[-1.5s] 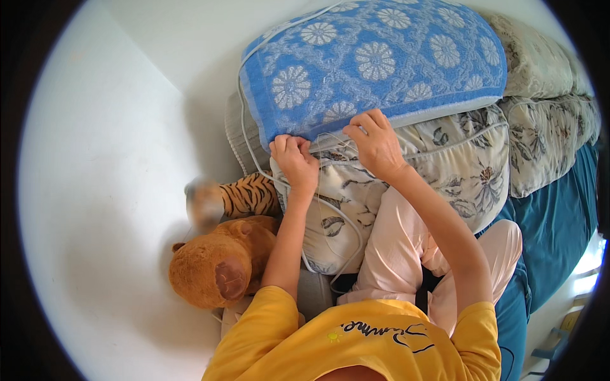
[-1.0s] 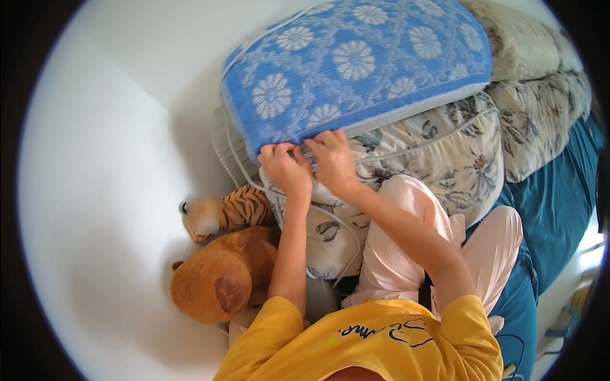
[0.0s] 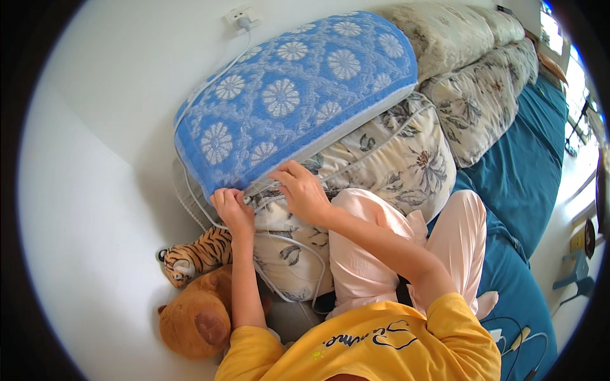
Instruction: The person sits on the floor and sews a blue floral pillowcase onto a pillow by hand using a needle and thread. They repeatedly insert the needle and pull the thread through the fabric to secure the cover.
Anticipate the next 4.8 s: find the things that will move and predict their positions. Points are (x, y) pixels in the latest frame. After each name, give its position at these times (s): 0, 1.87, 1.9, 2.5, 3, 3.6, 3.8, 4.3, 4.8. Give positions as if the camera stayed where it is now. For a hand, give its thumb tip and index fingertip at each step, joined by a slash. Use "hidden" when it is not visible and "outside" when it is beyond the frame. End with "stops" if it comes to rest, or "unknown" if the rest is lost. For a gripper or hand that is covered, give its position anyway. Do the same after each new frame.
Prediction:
blue floral pillowcase: (289, 97) (265, 113) (266, 113) (266, 106) (266, 106) (264, 107) (265, 106) (265, 111) (267, 122)
sewing needle with white thread: (268, 176) (299, 173) (293, 173) (272, 170) (267, 173) (262, 174) (261, 175) (260, 180) (256, 184)
left hand: (238, 191)/(238, 197) (236, 182)/(233, 182) (237, 182)/(233, 182) (243, 181)/(234, 181) (246, 183)/(233, 182) (245, 184)/(234, 183) (246, 183)/(234, 183) (246, 185)/(231, 184) (246, 186)/(231, 194)
right hand: (284, 186)/(274, 175) (305, 167)/(303, 166) (297, 166)/(295, 165) (277, 168)/(272, 168) (273, 169)/(267, 170) (268, 169)/(264, 172) (266, 170)/(262, 172) (266, 171)/(261, 174) (264, 176)/(257, 179)

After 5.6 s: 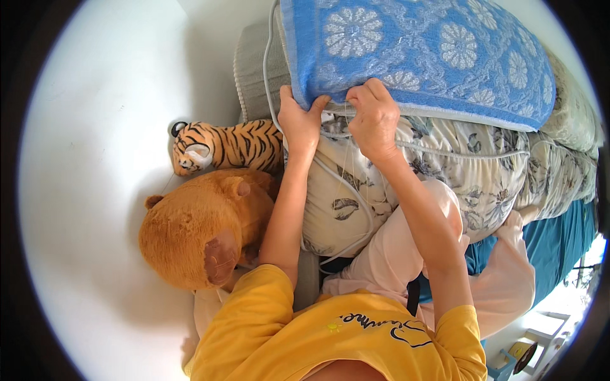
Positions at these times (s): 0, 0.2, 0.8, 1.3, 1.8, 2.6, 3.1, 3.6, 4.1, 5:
blue floral pillowcase: (419, 52) (419, 54) (419, 51) (419, 54) (420, 54) (433, 53) (441, 56) stops
sewing needle with white thread: (346, 100) (344, 101) (351, 100) (348, 102) (345, 101) (321, 99) (270, 101) (316, 224) (386, 329) (531, 335)
left hand: (326, 94)/(304, 95) (326, 94)/(305, 96) (325, 94)/(306, 94) (326, 96)/(306, 94) (322, 97)/(295, 97) (318, 99)/(317, 97) (284, 111)/(290, 110) (305, 233)/(312, 232) (324, 108)/(339, 116) (174, 140)/(187, 130)
right hand: (357, 100)/(353, 97) (353, 101)/(348, 97) (364, 105)/(362, 102) (360, 104)/(357, 97) (353, 106)/(351, 100) (335, 105)/(338, 100) (400, 126)/(398, 111) (332, 231)/(326, 221) (425, 351)/(419, 365) (527, 321)/(520, 328)

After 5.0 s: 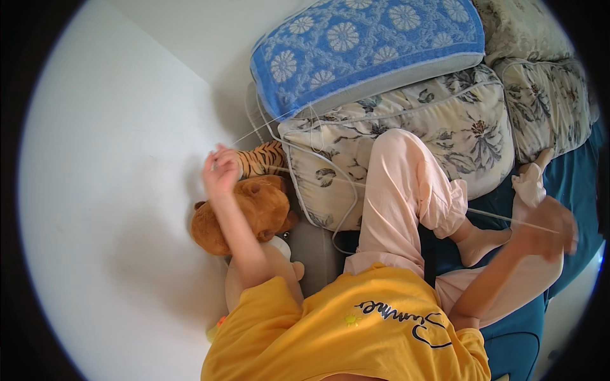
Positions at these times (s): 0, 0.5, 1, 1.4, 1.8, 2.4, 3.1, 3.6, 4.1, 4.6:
sewing needle with white thread: (555, 231) (562, 190) (551, 169) (534, 147) (319, 105) (308, 106) (306, 108) (306, 109) (310, 110) (305, 108)
left hand: (212, 148)/(218, 142) (194, 149)/(191, 148) (212, 162)/(210, 164) (286, 107)/(275, 109) (294, 107)/(291, 107) (293, 107)/(292, 106) (295, 109)/(293, 107) (299, 109)/(293, 108) stops
right hand: (565, 241)/(560, 256) (569, 200)/(568, 212) (570, 202)/(573, 202) (536, 156)/(534, 146) (325, 103)/(320, 100) (313, 105)/(309, 103) (311, 106)/(307, 106) (311, 105)/(305, 105) (316, 106)/(309, 106) (310, 107)/(306, 105)

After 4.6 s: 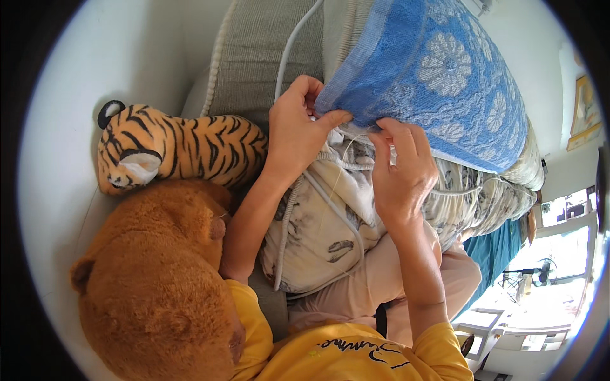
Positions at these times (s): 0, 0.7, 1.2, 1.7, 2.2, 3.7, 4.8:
sewing needle with white thread: (371, 128) (365, 129) (334, 114) (416, 184) (381, 130) (369, 121) (371, 121)
left hand: (348, 115)/(328, 99) (348, 116)/(331, 101) (339, 110)/(333, 97) (342, 108)/(339, 98) stops
right hand: (380, 134)/(382, 131) (383, 141)/(379, 122) (353, 133)/(352, 124) (453, 154)/(448, 152) (390, 138)/(387, 135) (383, 122)/(380, 120) (384, 129)/(382, 127)

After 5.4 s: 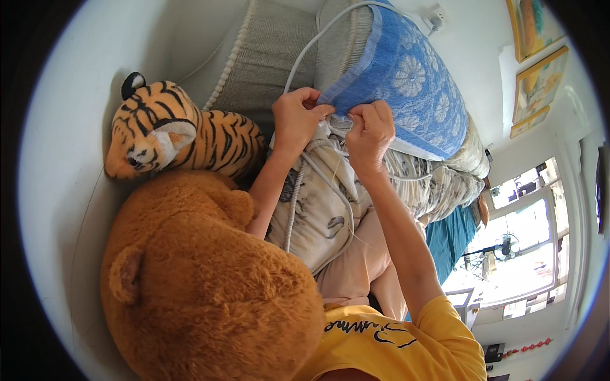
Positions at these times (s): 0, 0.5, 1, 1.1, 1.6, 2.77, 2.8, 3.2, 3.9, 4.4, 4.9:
sewing needle with white thread: (347, 115) (351, 117) (346, 116) (346, 116) (350, 114) (305, 102) (304, 101) (304, 92) (503, 213) (537, 304) (462, 275)
left hand: (328, 107)/(323, 101) (326, 109)/(324, 103) (330, 107)/(324, 102) (328, 107)/(323, 102) (325, 106)/(324, 101) (313, 103)/(313, 98) (313, 103)/(313, 98) (309, 99)/(310, 96) (357, 118)/(335, 73) (359, 109)/(352, 115) (190, 57)/(225, 90)
right hand: (355, 114)/(356, 115) (360, 121)/(360, 119) (355, 117)/(355, 115) (356, 120)/(357, 117) (358, 115)/(355, 112) (321, 111)/(326, 105) (321, 111)/(326, 104) (314, 115)/(312, 104) (560, 199)/(546, 202) (553, 293)/(546, 306) (470, 269)/(458, 272)

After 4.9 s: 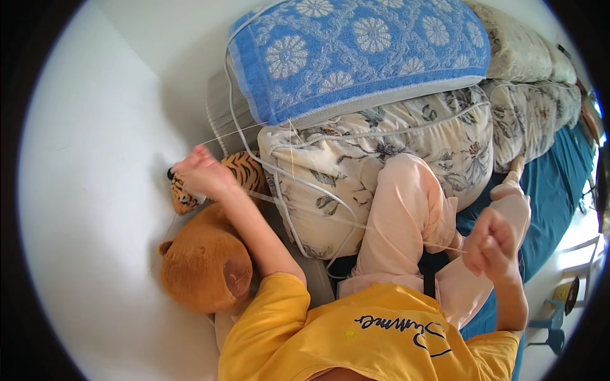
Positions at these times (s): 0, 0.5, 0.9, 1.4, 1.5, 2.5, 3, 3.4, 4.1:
blue floral pillowcase: (362, 52) (362, 52) (362, 52) (362, 52) (362, 52) (362, 52) (362, 52) (362, 52) (354, 38)
sewing needle with white thread: (460, 251) (535, 181) (547, 164) (521, 130) (513, 136) (497, 143) (492, 138) (478, 136) (460, 153)
white power cord: (240, 133) (240, 133) (240, 133) (240, 133) (240, 133) (240, 133) (241, 141) (225, 134) (265, 105)
right hand: (493, 238)/(484, 241) (526, 158)/(515, 168) (519, 134)/(508, 139) (522, 128)/(521, 125) (518, 135)/(516, 132) (499, 140)/(500, 140) (493, 139)/(492, 138) (480, 134)/(480, 136) (461, 149)/(461, 151)

